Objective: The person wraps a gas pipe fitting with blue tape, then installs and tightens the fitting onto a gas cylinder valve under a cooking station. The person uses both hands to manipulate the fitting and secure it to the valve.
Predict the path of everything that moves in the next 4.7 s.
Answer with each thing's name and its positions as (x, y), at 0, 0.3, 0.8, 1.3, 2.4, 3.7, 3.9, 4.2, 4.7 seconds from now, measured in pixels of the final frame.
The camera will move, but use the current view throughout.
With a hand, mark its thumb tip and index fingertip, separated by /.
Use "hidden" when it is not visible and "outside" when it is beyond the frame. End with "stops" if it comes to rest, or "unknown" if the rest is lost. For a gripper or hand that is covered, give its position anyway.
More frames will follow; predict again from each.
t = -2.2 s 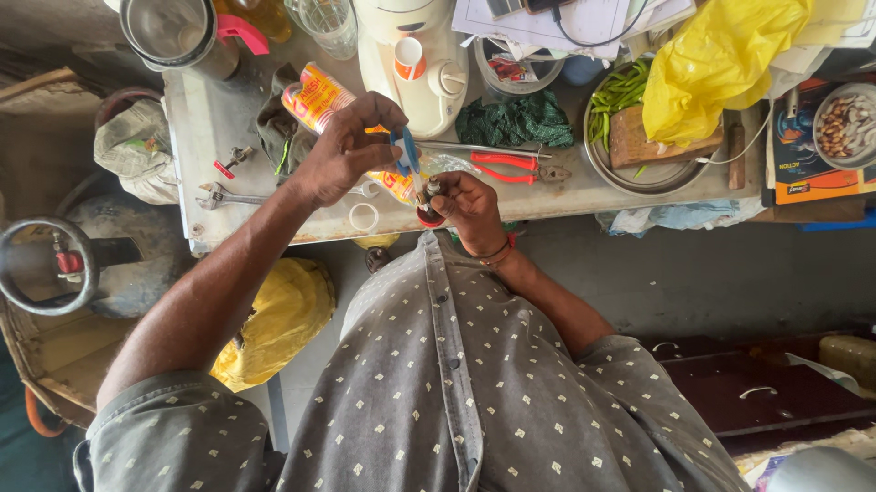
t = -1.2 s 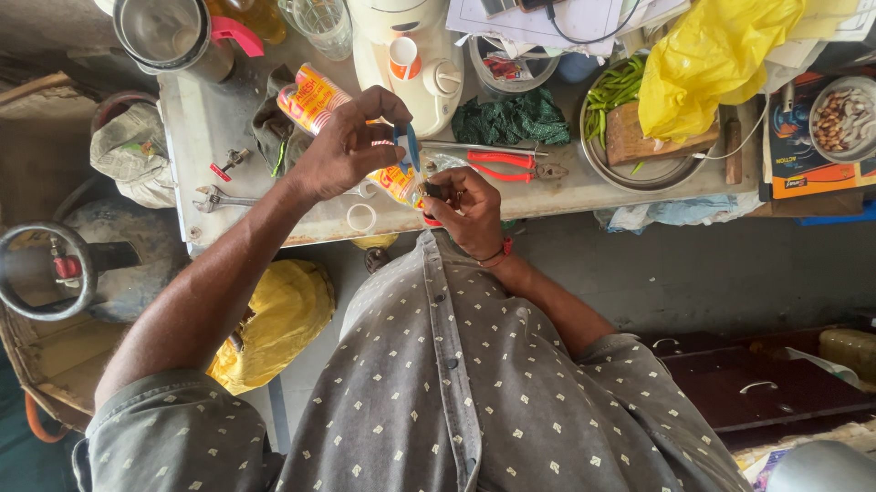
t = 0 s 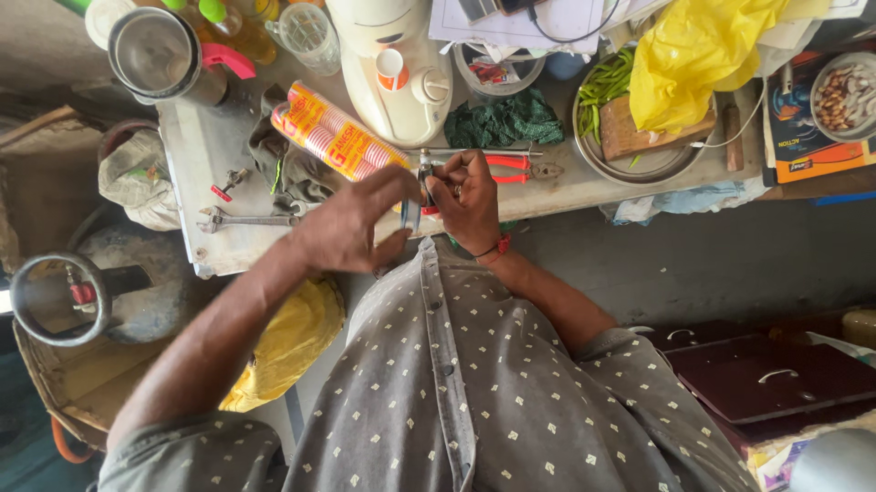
blue spool of thread tape: (409, 212) (419, 236) (427, 242) (426, 221) (389, 119) (418, 114) (421, 119) stops
metal gas fitting with red knob: (427, 184) (429, 180) (435, 183) (448, 163) (433, 155) (440, 177) (441, 178) (435, 174) (430, 171)
left hand: (403, 238)/(419, 200) (414, 248)/(425, 221) (415, 255)/(430, 231) (417, 238)/(429, 207) (393, 160)/(406, 94) (414, 150)/(414, 106) (423, 149)/(419, 109) (420, 150)/(423, 113) (412, 150)/(421, 115)
right hand: (431, 181)/(448, 167) (434, 182)/(454, 168) (428, 186)/(458, 159) (443, 167)/(468, 126) (439, 168)/(443, 134) (444, 200)/(448, 186) (444, 202)/(443, 184) (439, 191)/(435, 162) (434, 176)/(432, 146)

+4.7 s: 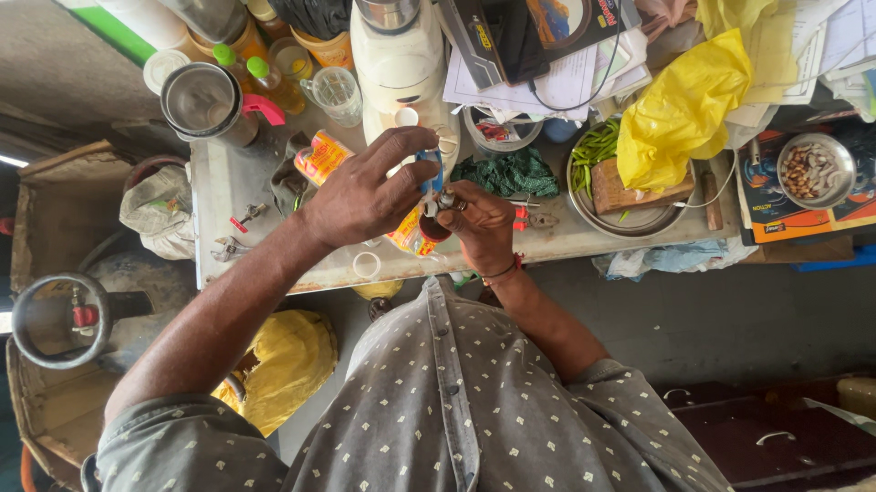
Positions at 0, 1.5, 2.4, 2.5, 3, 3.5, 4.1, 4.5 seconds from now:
blue spool of thread tape: (430, 169) (417, 224) (438, 235) (437, 236) (447, 242) (436, 226) (425, 128) (427, 102)
metal gas fitting with red knob: (439, 213) (442, 201) (462, 197) (463, 197) (462, 199) (474, 172) (478, 146) (474, 145)
left hand: (424, 193)/(433, 164) (418, 238)/(417, 212) (445, 281)/(451, 251) (453, 277)/(453, 247) (458, 283)/(462, 255) (450, 242)/(447, 193) (430, 158)/(440, 143) (440, 143)/(447, 129)
right hand: (442, 218)/(442, 192) (438, 207)/(447, 183) (455, 207)/(468, 164) (459, 208)/(466, 165) (456, 209)/(459, 173) (478, 179)/(482, 150) (490, 168)/(499, 125) (485, 167)/(498, 135)

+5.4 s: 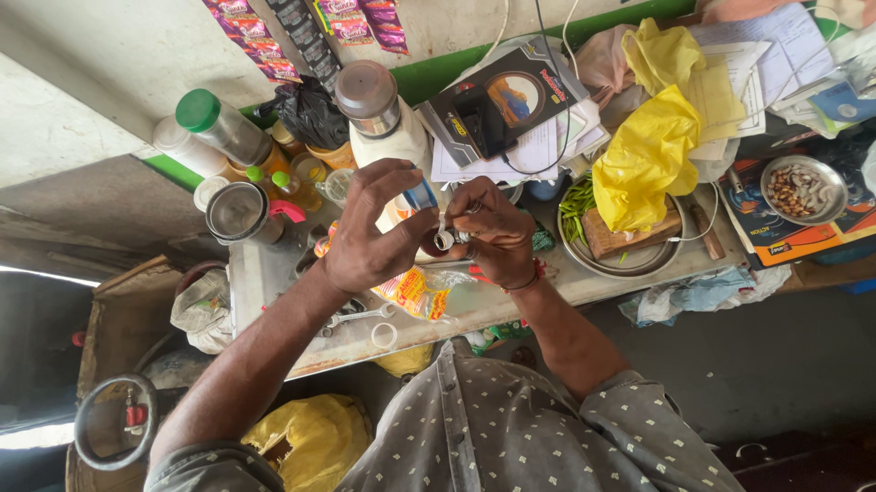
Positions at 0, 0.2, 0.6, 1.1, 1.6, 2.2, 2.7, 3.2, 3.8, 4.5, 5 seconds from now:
blue spool of thread tape: (418, 194) (416, 202) (413, 223) (404, 224) (396, 236) (404, 242) (396, 281) hidden hidden (492, 284) (492, 284)
metal gas fitting with red knob: (445, 242) (441, 249) (434, 257) (427, 262) (429, 261) (428, 277) (429, 300) (441, 305) (560, 300) (550, 288) (499, 279)
left hand: (425, 225)/(434, 211) (411, 237)/(422, 218) (394, 241)/(421, 233) (388, 253)/(389, 248) (380, 258)/(415, 236) (396, 261)/(419, 232) (392, 298)/(399, 276) (395, 307)/(402, 284) (384, 274)/(394, 257) (530, 299)/(530, 280) (492, 284)/(468, 240)
right hand: (454, 261)/(457, 227) (449, 267)/(451, 224) (439, 270)/(427, 230) (427, 270)/(415, 235) (422, 264)/(421, 256) (416, 275)/(410, 261) (420, 293)/(410, 283) (428, 305)/(430, 304) (555, 316)/(553, 310) (553, 283)/(549, 268) (499, 280)/(497, 241)

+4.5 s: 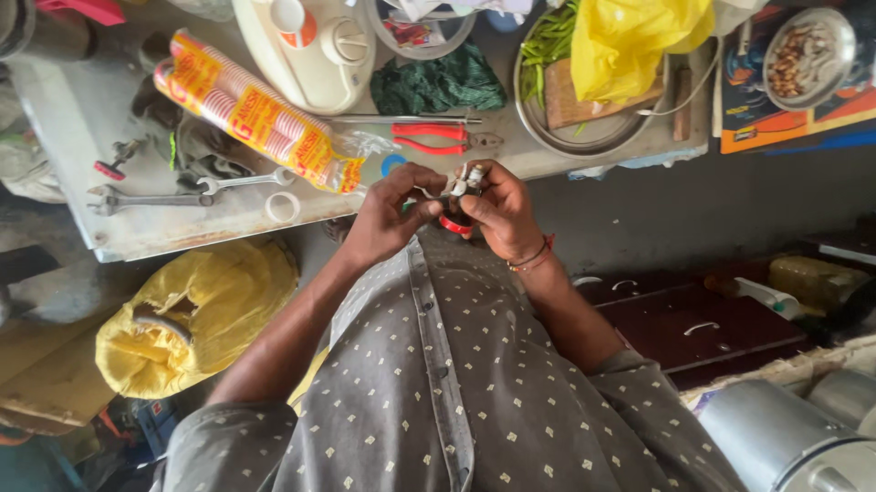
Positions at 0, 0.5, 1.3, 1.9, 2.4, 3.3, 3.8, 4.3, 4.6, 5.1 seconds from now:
metal gas fitting with red knob: (460, 200) (397, 194) (362, 198) (343, 215) (298, 242) (147, 404) (95, 428) (49, 453) outside (127, 448)
left hand: (435, 208)/(437, 185) (387, 198)/(353, 133) (339, 209)/(338, 180) (331, 215)/(319, 188) (295, 246)/(269, 225) (140, 410)/(136, 393) (98, 440)/(96, 433) (66, 438)/(66, 431) (71, 482)/(67, 470) (163, 485)/(167, 477)
right hand: (465, 198)/(462, 174) (396, 198)/(395, 136) (370, 179)/(349, 154) (340, 229)/(332, 150) (296, 233)/(291, 220) (159, 425)/(110, 404) (108, 435)/(80, 424) (47, 472)/outside outside (134, 450)/(117, 446)

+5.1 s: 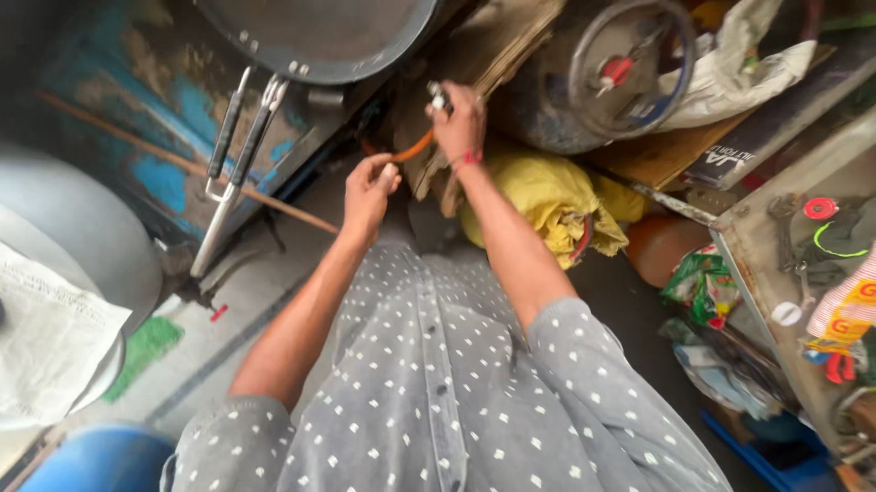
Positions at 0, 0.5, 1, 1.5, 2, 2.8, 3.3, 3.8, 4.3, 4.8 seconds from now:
metal gas fitting with red knob: (439, 98) (436, 80) (442, 87) (434, 92) (435, 97) (443, 88) (441, 91) (444, 90) (444, 105) (445, 104)
left hand: (394, 170)/(394, 160) (410, 104)/(413, 96) (421, 98)/(426, 90) (421, 92)/(429, 84) (427, 96)/(428, 93) (429, 89)/(423, 77) (437, 108)/(432, 95) (431, 105)/(434, 96) (439, 101)/(440, 98) (425, 107)/(421, 96)
right hand: (432, 107)/(445, 86) (429, 86)/(441, 64) (435, 90)/(448, 75) (440, 78)/(436, 81) (441, 86)/(446, 87) (444, 86)/(447, 73) (437, 88)/(445, 76) (444, 98)/(452, 83) (451, 88)/(438, 98) (444, 95)/(441, 107)

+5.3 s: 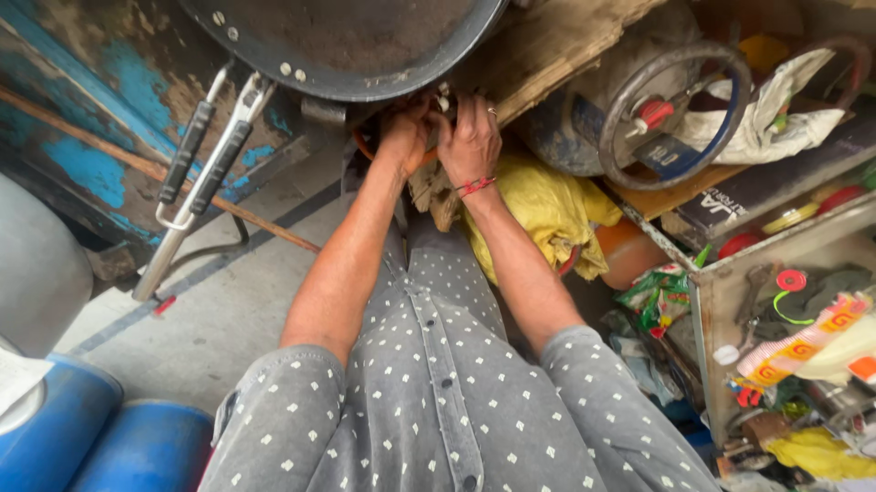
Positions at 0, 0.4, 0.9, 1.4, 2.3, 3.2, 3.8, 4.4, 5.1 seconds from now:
left hand: (425, 100)/(427, 87) (433, 99)/(438, 92) (426, 98)/(435, 85) (428, 96)/(435, 89) (444, 99)/(434, 90) (443, 105)/(434, 88) (436, 103)/(426, 84) (425, 112)/(416, 85) (432, 107)/(422, 83)
right hand: (441, 118)/(460, 100) (459, 81)/(451, 98) (457, 97)/(458, 91) (455, 111)/(470, 96) (452, 115)/(462, 90) (466, 95)/(463, 91) (452, 105)/(454, 87) (475, 88)/(464, 76) (453, 110)/(447, 89)

